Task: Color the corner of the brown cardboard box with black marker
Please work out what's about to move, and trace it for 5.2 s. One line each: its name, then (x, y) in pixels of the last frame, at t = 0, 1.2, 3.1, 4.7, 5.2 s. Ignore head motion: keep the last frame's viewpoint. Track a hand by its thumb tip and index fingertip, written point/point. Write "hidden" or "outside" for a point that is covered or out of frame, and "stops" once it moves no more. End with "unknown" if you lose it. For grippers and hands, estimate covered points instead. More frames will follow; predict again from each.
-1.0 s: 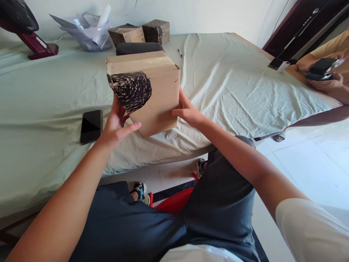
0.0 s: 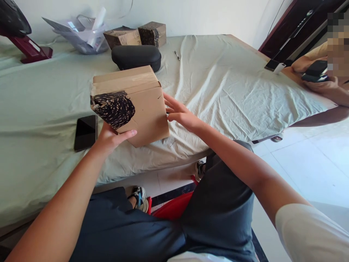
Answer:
brown cardboard box with black-colored corner: (132, 106) (132, 111) (131, 115) (141, 115) (149, 113)
black marker pen: hidden hidden (184, 111) (197, 90) (168, 127)
left hand: (141, 132)/(130, 108) (139, 137)/(132, 121) (132, 137)/(126, 126) (138, 123)/(121, 99) unknown
right hand: (169, 121)/(151, 93) (170, 112)/(160, 108) (163, 111)/(151, 101) (177, 76)/(170, 82) (150, 119)/(148, 117)

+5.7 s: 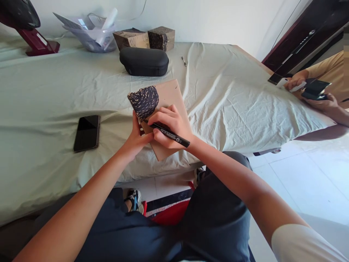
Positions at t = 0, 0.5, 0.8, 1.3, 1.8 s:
brown cardboard box with black-colored corner: (160, 116) (139, 117) (127, 120) (127, 120) (131, 119)
black marker pen: (170, 134) (196, 102) (185, 117) (174, 116) (170, 113)
left hand: (157, 133)/(141, 108) (140, 138)/(122, 116) (136, 150)/(119, 124) (137, 148)/(121, 126) (136, 146)/(119, 124)
right hand: (153, 129)/(148, 126) (199, 91)/(190, 89) (185, 120)/(181, 115) (179, 119)/(175, 117) (171, 114)/(171, 113)

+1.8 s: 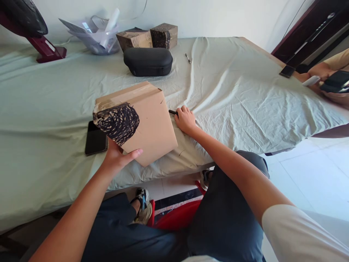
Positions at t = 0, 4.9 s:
brown cardboard box with black-colored corner: (137, 122) (162, 120)
right hand: (176, 115)/(176, 113) (181, 123)/(170, 111)

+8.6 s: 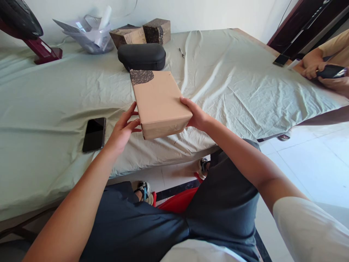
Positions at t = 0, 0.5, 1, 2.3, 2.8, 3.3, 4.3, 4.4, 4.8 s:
brown cardboard box with black-colored corner: (160, 103) (159, 104) (160, 101) (150, 92) (148, 93) (155, 97) (158, 103) (159, 101) (156, 102)
left hand: (142, 119)/(138, 103) (124, 118)/(122, 113) (145, 118)/(145, 111) (149, 132)/(140, 112) (151, 135)/(146, 113) (147, 133)/(143, 117) unknown
right hand: (177, 96)/(171, 107) (176, 98)/(171, 108) (177, 105)/(176, 109) (175, 121)/(169, 106) (172, 126)/(169, 95) (174, 126)/(169, 104) (174, 117)/(174, 86) (174, 116)/(176, 85) (171, 117)/(177, 83)

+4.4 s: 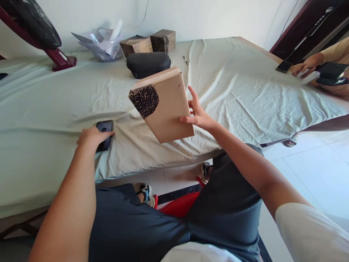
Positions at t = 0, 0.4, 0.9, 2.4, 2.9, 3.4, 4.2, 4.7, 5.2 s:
brown cardboard box with black-colored corner: (164, 105) (160, 106) (160, 108) (164, 96) (161, 107) (160, 107) (158, 108) (163, 110) (161, 109)
black smartphone: (104, 135) (104, 136) (107, 127) (101, 135) (101, 135) (104, 134) (103, 133) (103, 133) (105, 130)
left hand: (122, 131)/(111, 124) (119, 129)/(100, 132) (123, 127)/(102, 122) (153, 131)/(147, 106) (134, 127)/(133, 113) (125, 125)/(106, 124) (143, 128)/(138, 120) (139, 121)/(133, 106) (120, 123)/(104, 125)
right hand: (177, 119)/(180, 90) (175, 121)/(180, 88) (175, 120)/(182, 89) (179, 121)/(173, 100) (176, 127)/(175, 86) (175, 128)/(177, 86) (174, 127)/(179, 85) (179, 121)/(177, 87) (177, 122)/(183, 83)

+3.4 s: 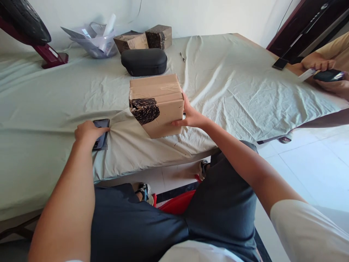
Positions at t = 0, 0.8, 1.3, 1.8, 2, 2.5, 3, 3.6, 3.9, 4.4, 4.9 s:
left hand: (121, 124)/(101, 124) (140, 127)/(135, 119) (135, 121)/(129, 106) (116, 123)/(99, 125) (112, 128)/(86, 123) (142, 123)/(144, 114) (144, 126)/(145, 117) (141, 128)/(145, 119) (141, 128)/(145, 118) (140, 127)/(144, 115) (139, 128)/(144, 119)
right hand: (172, 127)/(173, 84) (171, 126)/(175, 83) (176, 120)/(174, 85) (174, 122)/(179, 81) (174, 122)/(182, 81) (175, 123)/(178, 82) (176, 131)/(174, 84) (176, 132)/(172, 86) (176, 132)/(172, 85) (177, 131)/(174, 83) (177, 131)/(172, 86)

